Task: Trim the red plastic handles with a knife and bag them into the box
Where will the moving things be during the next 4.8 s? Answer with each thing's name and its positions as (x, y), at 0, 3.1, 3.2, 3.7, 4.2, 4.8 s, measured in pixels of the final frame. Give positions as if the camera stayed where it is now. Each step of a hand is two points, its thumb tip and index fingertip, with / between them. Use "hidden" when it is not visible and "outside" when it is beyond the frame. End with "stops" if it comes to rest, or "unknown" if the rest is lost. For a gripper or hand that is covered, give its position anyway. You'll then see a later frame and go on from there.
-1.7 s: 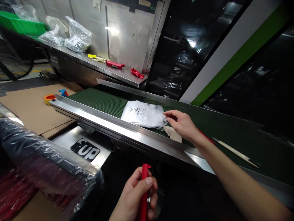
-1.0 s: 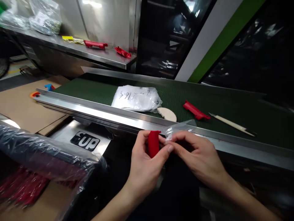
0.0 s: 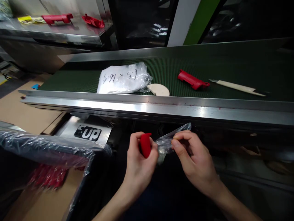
right hand: (174, 144)/(172, 142) (178, 84)/(178, 82) (179, 78)/(179, 77) (132, 83)/(134, 80) (126, 75)/(130, 73) (128, 83)/(129, 79)

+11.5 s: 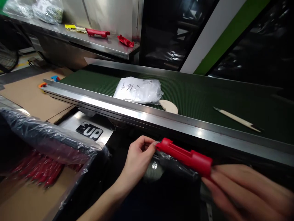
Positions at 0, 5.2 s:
left hand: (157, 142)/(156, 146) (183, 128)/(171, 129)
right hand: (206, 186)/(202, 182) (247, 110)/(232, 107)

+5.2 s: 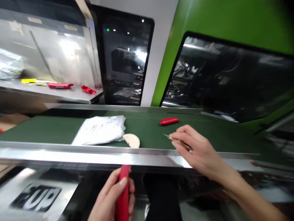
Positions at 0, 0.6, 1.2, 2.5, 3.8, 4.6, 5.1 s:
red plastic handle: (123, 194) outside outside outside outside outside outside
cream-handled trimming knife: (180, 142) (167, 189) (169, 195) hidden (171, 212) (173, 214) (176, 213)
left hand: (130, 175)/(128, 173) (135, 196)/(143, 197) (136, 201)/(144, 206) (138, 194)/(135, 196) outside outside outside
right hand: (175, 143)/(168, 140) (164, 196)/(149, 182) (168, 203)/(151, 191) unknown

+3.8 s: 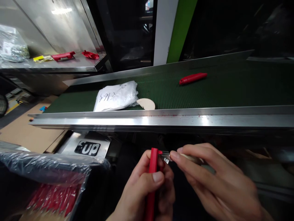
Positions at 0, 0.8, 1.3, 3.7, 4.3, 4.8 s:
red plastic handle: (152, 184) (155, 184) (155, 187) (175, 97) stops
red plastic handle: (193, 79) (193, 79) (193, 79) (176, 72) (153, 183) (150, 187)
cream-handled trimming knife: (191, 159) (193, 160) (197, 160) (210, 149) (184, 155) (181, 161)
left hand: (162, 170)/(162, 170) (166, 177)/(167, 172) (156, 170)/(169, 173) (196, 60)/(183, 42) (147, 159)/(159, 166) (144, 160)/(154, 168)
right hand: (190, 167)/(172, 158) (191, 164)/(175, 156) (192, 167)/(176, 163) (211, 135)/(195, 136) (182, 162)/(166, 153) (176, 166)/(160, 157)

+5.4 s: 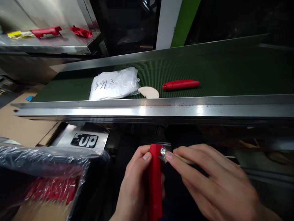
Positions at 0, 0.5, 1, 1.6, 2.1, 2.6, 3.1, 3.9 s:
red plastic handle: (155, 182) (150, 173) (148, 165) (158, 186) (158, 192) (161, 193) (158, 210) outside
cream-handled trimming knife: (187, 161) (186, 184) (193, 173) (203, 159) (211, 156) (204, 165) (208, 168) hidden
left hand: (150, 151)/(158, 154) (145, 142)/(153, 147) (144, 136)/(151, 142) (175, 174)/(163, 160) (172, 187)/(171, 173) (170, 182)/(177, 169) (153, 174)/(181, 185) (167, 209)/outside
right hand: (189, 171)/(168, 159) (184, 191)/(164, 184) unknown

